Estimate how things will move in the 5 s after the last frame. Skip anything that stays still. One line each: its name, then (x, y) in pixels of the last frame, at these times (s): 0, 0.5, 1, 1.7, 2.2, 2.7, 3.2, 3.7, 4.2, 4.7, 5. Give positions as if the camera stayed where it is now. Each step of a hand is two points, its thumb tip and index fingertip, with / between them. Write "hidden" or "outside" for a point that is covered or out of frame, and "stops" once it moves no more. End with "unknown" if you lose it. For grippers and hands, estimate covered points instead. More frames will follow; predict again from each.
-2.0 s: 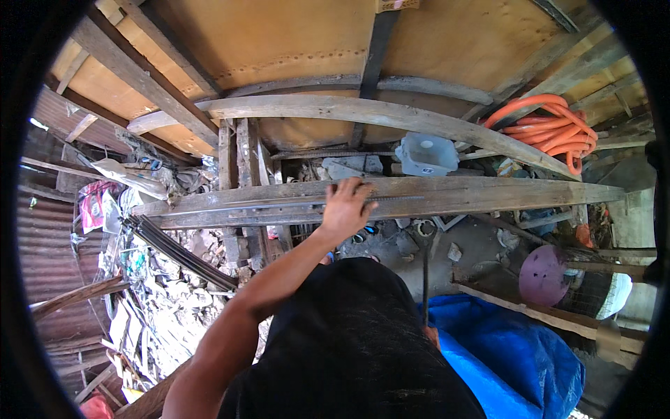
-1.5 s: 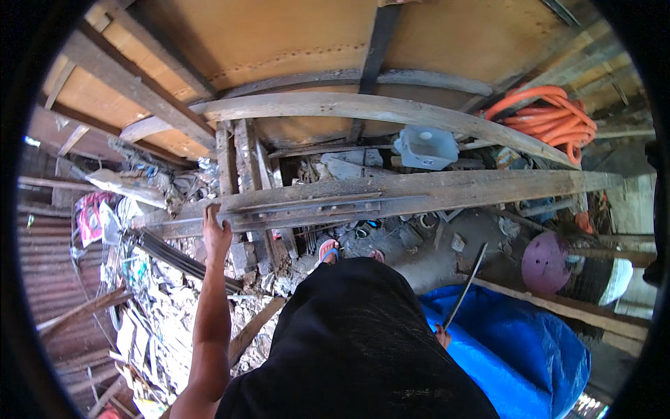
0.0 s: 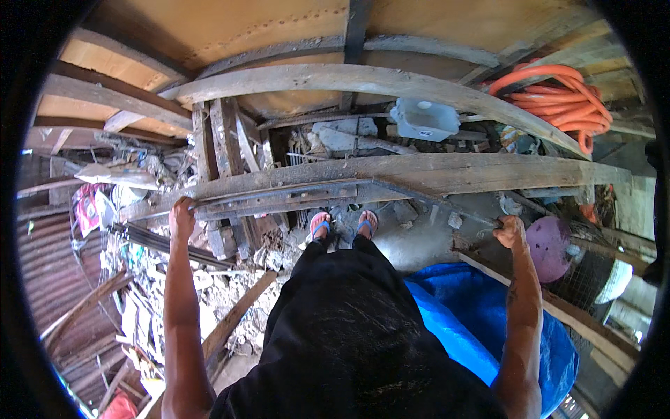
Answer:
steel rebar rod: (267, 192) (258, 199) (255, 199) (251, 191) (248, 180) (238, 152) (241, 184) (250, 181) (259, 196) (247, 202) (261, 203)
metal pipe: (440, 202) (432, 172) (431, 178) (429, 186) (432, 173) (431, 187) (403, 237) (409, 221) (377, 247) (348, 245) (335, 243)
left hand: (190, 213)/(191, 200) (187, 212)/(188, 201) (187, 211)/(189, 202) (187, 208)/(189, 198) (186, 203)/(186, 197) (186, 196)/(185, 192) (423, 322)/(435, 310) (439, 308)/(434, 297) (365, 337)/(361, 331) (315, 332)/(315, 325) (312, 334)/(308, 330)
right hand: (496, 233)/(499, 223) (498, 162)/(499, 148) (492, 178)/(494, 166) (492, 195)/(493, 182) (494, 191)/(495, 179) (483, 239)/(489, 227) (446, 293)/(451, 291) (435, 306)/(442, 308) (358, 353)/(363, 356) (302, 327)/(303, 329) (299, 320)/(301, 323)

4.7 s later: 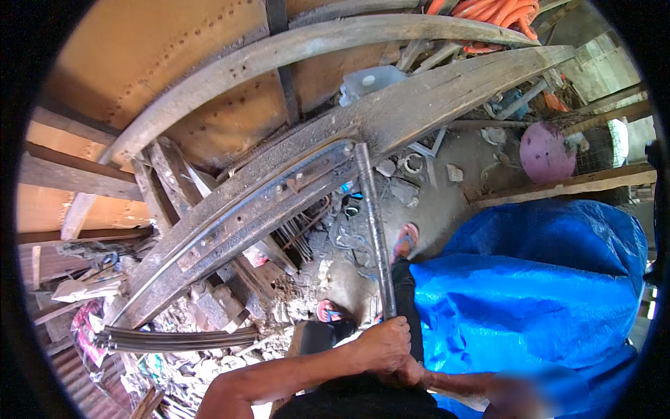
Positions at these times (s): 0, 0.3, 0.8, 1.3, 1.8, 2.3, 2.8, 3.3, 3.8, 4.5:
steel rebar rod: (220, 217) (241, 207) (236, 206) (207, 238) (212, 222) (218, 215) (162, 4) (41, 245) (92, 321) (79, 281)
metal pipe: (378, 236) (362, 243) (360, 242) (360, 263) (463, 277) (461, 252) (422, 191) (424, 247) (437, 221) (423, 181)
left hand: (398, 359)/(393, 351) (395, 364)/(387, 363) (333, 371)/(333, 364) (383, 350)/(387, 341) (177, 282)/(165, 265) (171, 262)/(166, 259) (56, 192)/(60, 195) unknown
right hand: (375, 363)/(377, 365) (368, 356)/(372, 359) (308, 360)/(314, 366) (367, 367)/(379, 368) (492, 319)/(495, 319) (471, 314)/(473, 317) (468, 281)/(470, 277) (498, 259)/(495, 252) (505, 245)/(504, 236) (513, 197)/(513, 182)

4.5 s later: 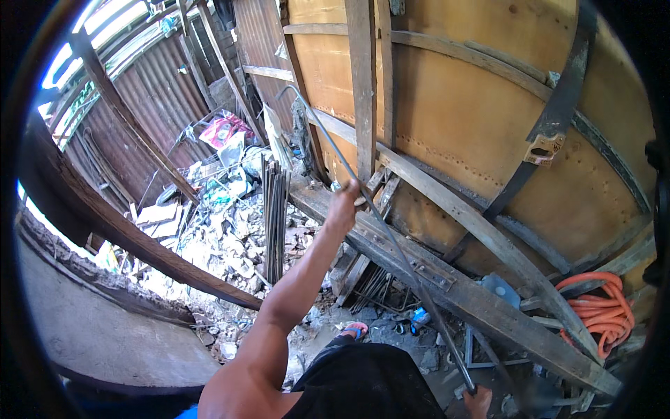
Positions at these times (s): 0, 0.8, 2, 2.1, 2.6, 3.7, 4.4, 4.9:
steel rebar rod: (353, 178) (409, 275) (438, 283) (439, 285) (431, 278) (434, 279) (434, 270) (432, 284)
metal pipe: (446, 335) (485, 355) (485, 326) (483, 323) (479, 317) (481, 322) (486, 308) (453, 341)
left hand: (352, 177)/(360, 184) (339, 231)/(340, 229) (361, 239)/(355, 240) (360, 239)/(354, 240) (362, 241)/(360, 236) (367, 238)/(368, 217) (370, 235)/(370, 219) (366, 240)/(361, 219)
right hand: (464, 394)/(474, 389) (522, 402)/(531, 396) (526, 347)/(532, 341) (521, 343)/(528, 338) (518, 339)/(526, 335) (517, 347)/(526, 339) (518, 347)/(526, 344) (433, 397)/(437, 403)

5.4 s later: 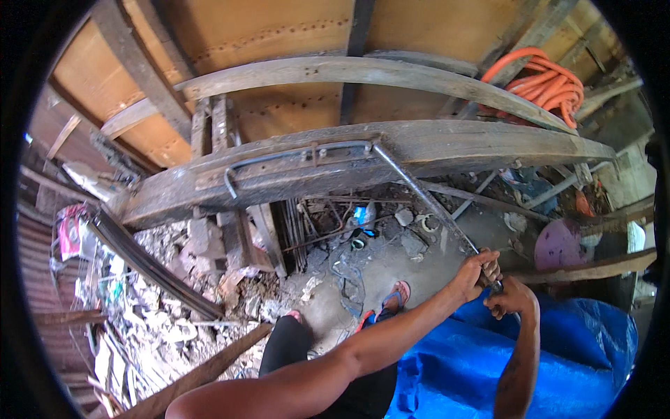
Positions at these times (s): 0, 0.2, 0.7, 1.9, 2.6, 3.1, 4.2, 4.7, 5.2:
steel rebar rod: (351, 144) (358, 143) (357, 149) (353, 146) (346, 162) (358, 149) (357, 98) (303, 148) (308, 173)
metal pipe: (434, 204) (430, 213) (385, 234) (374, 265) (388, 273) (390, 288) (454, 281) (477, 158) (447, 154)
left hand: (491, 253)/(481, 265) (482, 279)/(469, 287) (414, 328)/(400, 327) (231, 162)/(216, 149) unknown
right hand: (483, 305)/(495, 301) (464, 323)/(477, 326) (382, 370)/(396, 374) (360, 368)/(369, 378) (405, 365)/(400, 367) (379, 383)/(384, 390) (446, 381)/(456, 386) (550, 173)/(547, 161) (514, 151)/(511, 138)

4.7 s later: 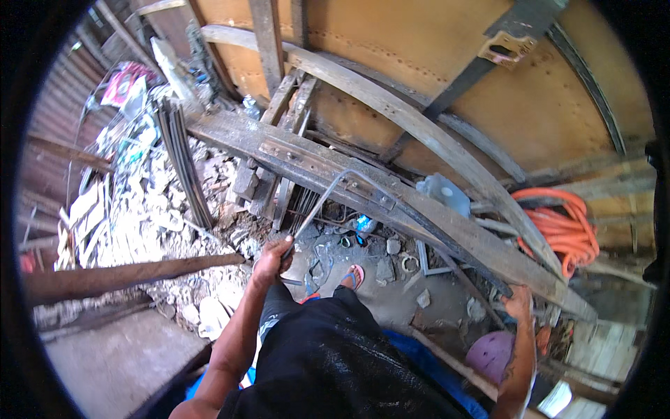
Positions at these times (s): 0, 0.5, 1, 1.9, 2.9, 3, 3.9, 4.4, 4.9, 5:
steel rebar rod: (345, 172) (339, 187) (339, 185) (340, 183) stops
metal pipe: (459, 249) (444, 230) (434, 227) (435, 228) (437, 226) (438, 227) (394, 267) (367, 262) (353, 255) (349, 260)
left hand: (288, 236)/(290, 253) (305, 249)/(303, 267) (301, 245)/(300, 264) (304, 243)/(298, 262) (302, 240)/(302, 259) (303, 239)/(302, 258) (387, 333)/(387, 327) (343, 333)/(339, 324) (310, 322)/(311, 313) (315, 320)/(319, 314)
right hand: (500, 297)/(506, 288) (492, 262)/(499, 252) (480, 257)/(486, 253) (478, 259)/(486, 256) (477, 265)/(485, 262) (476, 273)/(485, 271) (372, 344)/(383, 342) (309, 341)/(316, 342) (275, 323)/(281, 323) (287, 324)/(293, 330)

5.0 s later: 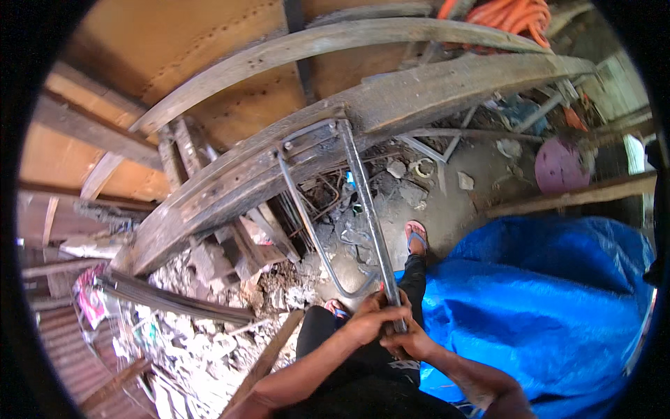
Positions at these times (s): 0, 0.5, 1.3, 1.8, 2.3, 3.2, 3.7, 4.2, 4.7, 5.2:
steel rebar rod: (282, 157) (281, 159) (284, 160) (282, 161) (285, 168) (279, 138) (238, 237) (215, 216) stops
metal pipe: (372, 220) (377, 231) (389, 236) (391, 227) (404, 220) (421, 273) (439, 202) (409, 67) (412, 106) (412, 109)
left hand: (404, 310)/(402, 300) (318, 253)/(335, 266) (329, 243)/(347, 256) (334, 241)/(352, 254) (336, 250)/(354, 261) (325, 237)/(341, 239) (249, 256)/(264, 254) (238, 235)/(250, 226) (234, 251)/(251, 236) (227, 248)/(245, 238)
right hand: (383, 341)/(395, 340) (386, 344)/(399, 342) (408, 338)/(421, 343) (423, 322)/(431, 326) (453, 302)/(455, 303) (432, 353)/(440, 355) (523, 238)/(527, 220) (486, 45)/(475, 38) (481, 83)/(477, 80) (483, 85)/(475, 78)

